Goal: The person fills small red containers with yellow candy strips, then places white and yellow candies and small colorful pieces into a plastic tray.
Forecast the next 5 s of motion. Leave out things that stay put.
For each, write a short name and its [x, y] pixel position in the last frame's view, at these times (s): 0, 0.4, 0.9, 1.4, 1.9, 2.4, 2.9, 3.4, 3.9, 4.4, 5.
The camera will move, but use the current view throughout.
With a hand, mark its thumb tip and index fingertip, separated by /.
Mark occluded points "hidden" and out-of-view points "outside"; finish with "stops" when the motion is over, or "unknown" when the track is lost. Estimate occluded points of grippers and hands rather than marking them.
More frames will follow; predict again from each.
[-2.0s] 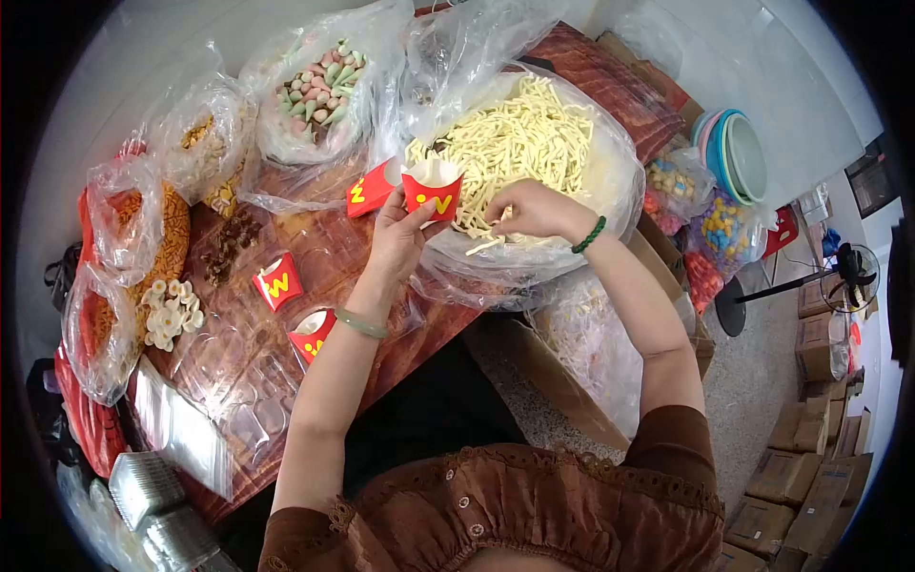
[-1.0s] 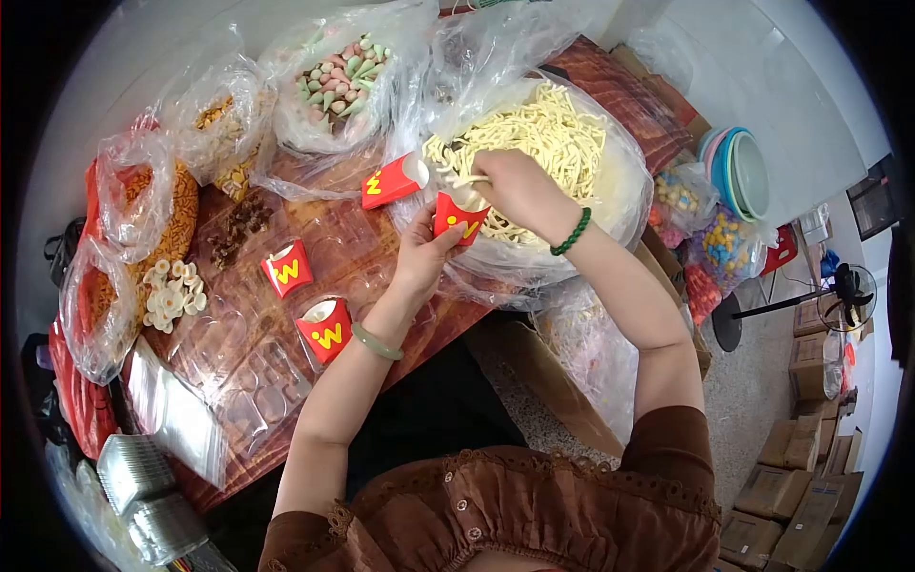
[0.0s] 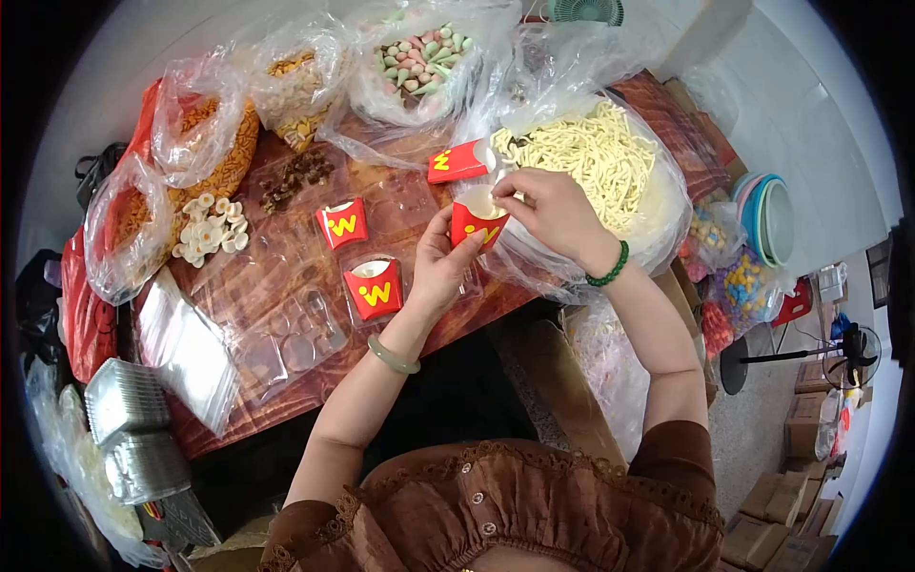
red fry carton with yellow W: [478, 223] [409, 245] [328, 269] [292, 290] [253, 281] [238, 282] [237, 291] stops
red fry carton with yellow W: [469, 159] [469, 159] [469, 159] [469, 159] [469, 159] [469, 159] [475, 159] [499, 150] [500, 157] [499, 184] [533, 215]
small bunch of yellow candy strips: [495, 204] [400, 238] [303, 255] hidden hidden hidden hidden hidden hidden hidden hidden
left hand: [481, 231]/[469, 201] [402, 260]/[387, 230] [306, 293]/[288, 267] [270, 312]/[256, 291] [242, 310]/[201, 286] [250, 269]/[217, 240] [476, 175]/[470, 127] [478, 180]/[467, 125] [505, 165]/[501, 152] [504, 191]/[501, 172] [538, 220]/[534, 213]
right hand: [507, 202]/[503, 192] [408, 240]/[407, 224] [298, 243]/[299, 227] [269, 307]/[259, 300] [233, 282]/[230, 275] [319, 200]/[322, 190] [483, 168]/[486, 168] [525, 169]/[525, 166] [557, 215]/[578, 189] [569, 168]/[581, 151] [564, 181]/[571, 175]

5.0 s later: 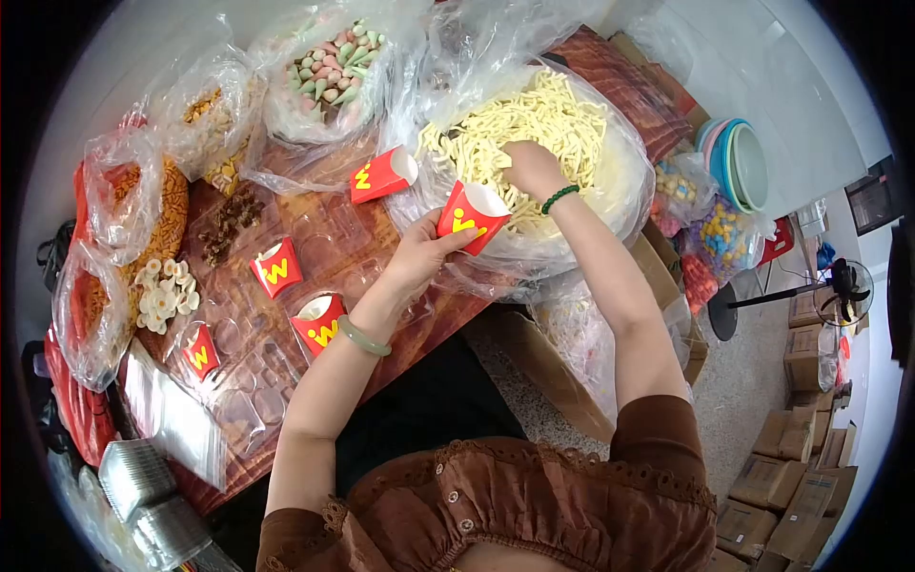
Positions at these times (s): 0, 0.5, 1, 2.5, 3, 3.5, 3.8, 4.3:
red fry carton with yellow W: [472, 217] [485, 200] [493, 196] [418, 244] [291, 328] [247, 415] stops
small bunch of yellow candy strips: [506, 169] [504, 177] [497, 179] hidden hidden [240, 396] stops
left hand: [474, 227]/[471, 217] [496, 204]/[488, 196] [502, 202]/[494, 178] [430, 262]/[417, 232] [285, 357]/[271, 334] [267, 440]/[205, 440] [263, 435]/[211, 440] [263, 432]/[213, 438]
right hand: [505, 169]/[512, 161] [507, 188]/[503, 165] [503, 179]/[489, 173] [438, 255]/[426, 245] [275, 361]/[266, 347] [223, 431]/[218, 423] [235, 424]/[226, 416] [242, 444]/[218, 424]

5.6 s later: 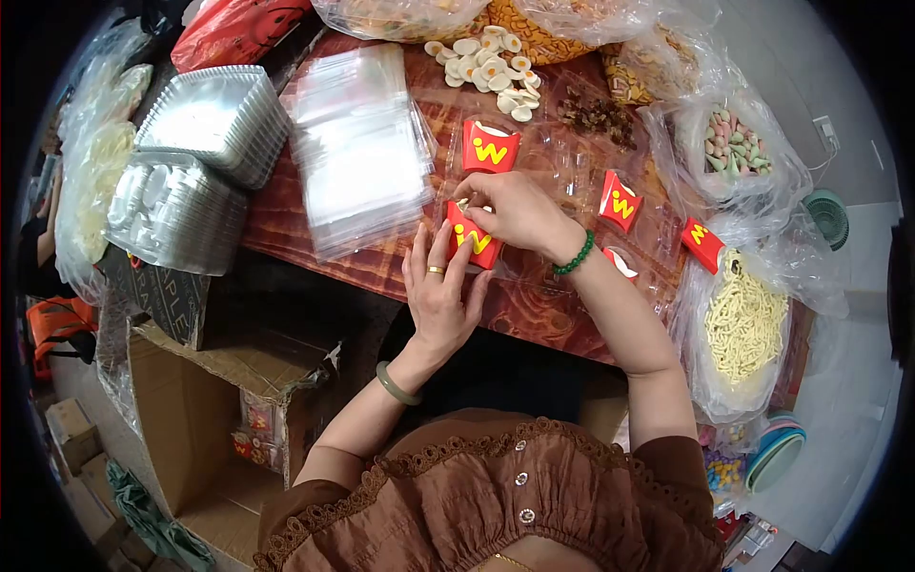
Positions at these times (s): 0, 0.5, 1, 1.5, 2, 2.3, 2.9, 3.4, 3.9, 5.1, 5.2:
handful of fried-egg candies: hidden hidden hidden hidden hidden [482, 43] [487, 37] [501, 39] [509, 44] [469, 48] [461, 57]
fried-egg candy: hidden hidden hidden hidden hidden hidden hidden hidden hidden [568, 50] [561, 86]
left hand: [485, 273]/[470, 239] [487, 274]/[469, 238] [485, 278]/[452, 233] [482, 277]/[433, 230] [482, 75]/[479, 44] [492, 71]/[489, 54] [484, 42]/[471, 38] [521, 47]/[509, 38] [515, 56]/[504, 45] [471, 30]/[485, 37] [459, 35]/[475, 38]
right hand: [471, 208]/[464, 193] [479, 219]/[471, 195] [466, 226]/[455, 213] [482, 200]/[481, 176] [536, 93]/[537, 82] [523, 53]/[522, 43] [522, 27]/[520, 28] [530, 38]/[524, 40] [543, 42]/[539, 43] [584, 46]/[571, 47] [575, 80]/[564, 81]

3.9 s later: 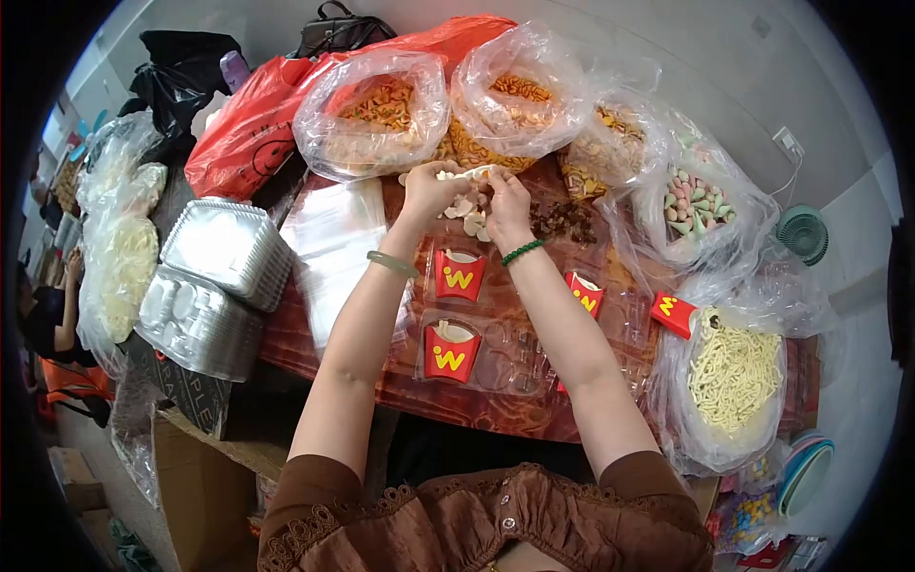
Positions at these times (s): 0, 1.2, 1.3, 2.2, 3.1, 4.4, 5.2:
handful of fried-egg candies: [463, 174] [428, 189] [421, 199] [432, 290] [468, 399] [556, 389] [573, 382]
fried-egg candy: hidden [514, 170] [511, 206] [499, 257] stops
fried-egg candy: hidden hidden hidden [442, 262] [494, 333] stops
fried-egg candy: hidden hidden hidden hidden [482, 375] [586, 356] [623, 328]
left hand: [469, 186]/[460, 176] [427, 172]/[440, 175] [417, 179]/[431, 179] [424, 263]/[441, 265] [469, 375]/[480, 375] [567, 366]/[580, 364] [590, 367]/[595, 351]
right hand: [492, 167]/[489, 167] [525, 165]/[515, 168] [520, 201]/[512, 202] [482, 243]/[482, 232] [496, 326]/[496, 318] [595, 351]/[590, 345] [636, 322]/[632, 316]

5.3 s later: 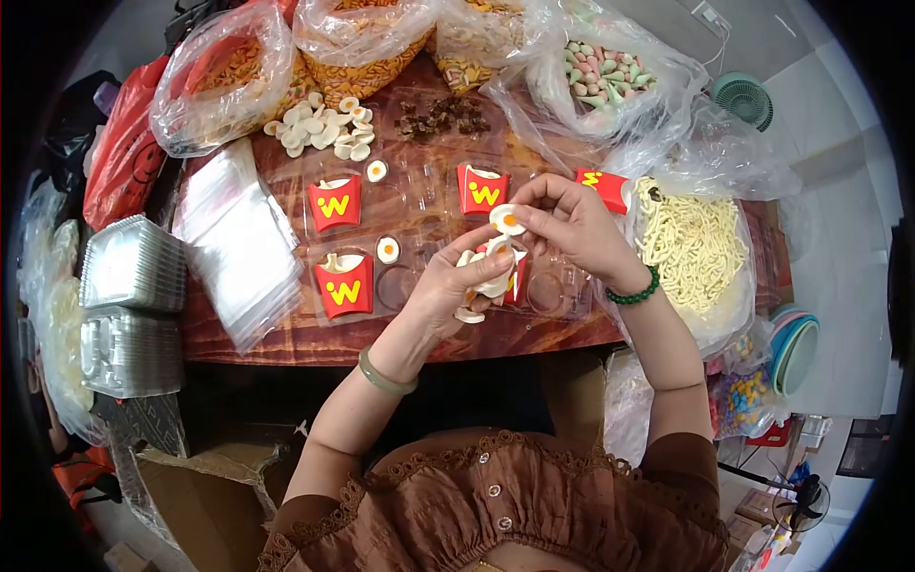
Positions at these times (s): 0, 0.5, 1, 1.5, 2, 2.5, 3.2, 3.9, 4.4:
handful of fried-egg candies: [483, 276] [491, 302] [482, 293] [503, 331] [507, 329] [329, 156] [313, 139] [300, 127] [300, 127]
fried-egg candy: [508, 219] [533, 177] [518, 174] stops
fried-egg candy: [500, 249] [501, 272] [490, 260] [552, 262] [541, 255] [536, 248] stops
left hand: [502, 250]/[508, 237] [506, 277]/[515, 283] [495, 260]/[505, 267] [522, 306]/[531, 305] [521, 304]/[527, 298] [305, 130]/[326, 131] [311, 92]/[308, 92] [259, 132]/[259, 128] [241, 97]/[250, 85]
right hand: [518, 209]/[512, 206] [541, 168]/[535, 164] [524, 169]/[524, 161] [559, 250]/[555, 249] [552, 257]/[554, 254] [607, 322]/[607, 314] [597, 314]/[596, 304] stops

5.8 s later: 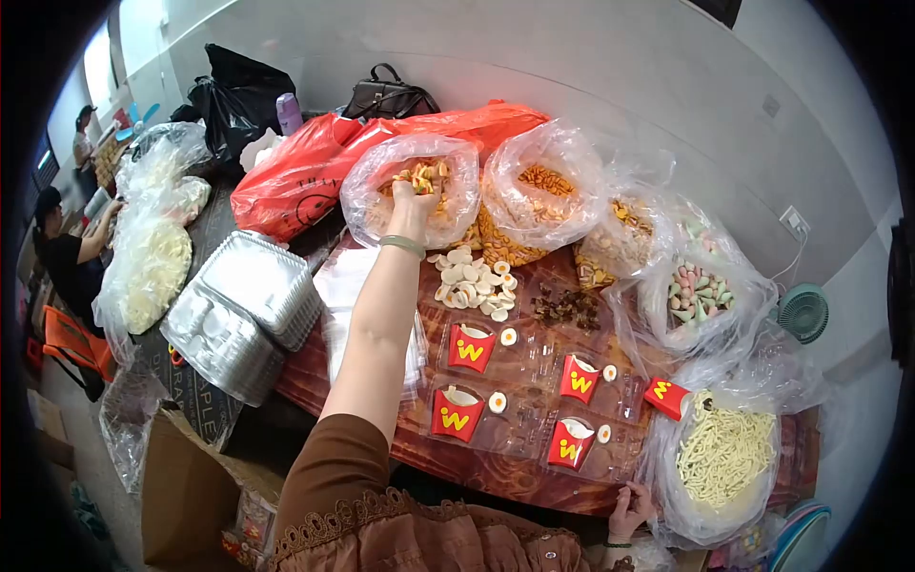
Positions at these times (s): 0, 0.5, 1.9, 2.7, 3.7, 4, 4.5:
handful of colorful gummy pieces: [422, 177] [419, 176] [417, 365] [421, 367] [428, 366] [428, 366] [439, 370]
left hand: [402, 170]/[416, 158] [408, 163]/[425, 154] [415, 340]/[430, 340] [417, 339]/[438, 338] [425, 339]/[440, 339] [426, 339]/[442, 341] [432, 344]/[452, 345]
right hand: [624, 493]/[627, 488] [636, 502]/[636, 498] [507, 349]/[515, 346] [479, 357]/[480, 348] [505, 365]/[508, 359] [505, 364]/[508, 356] [470, 376]/[476, 372]

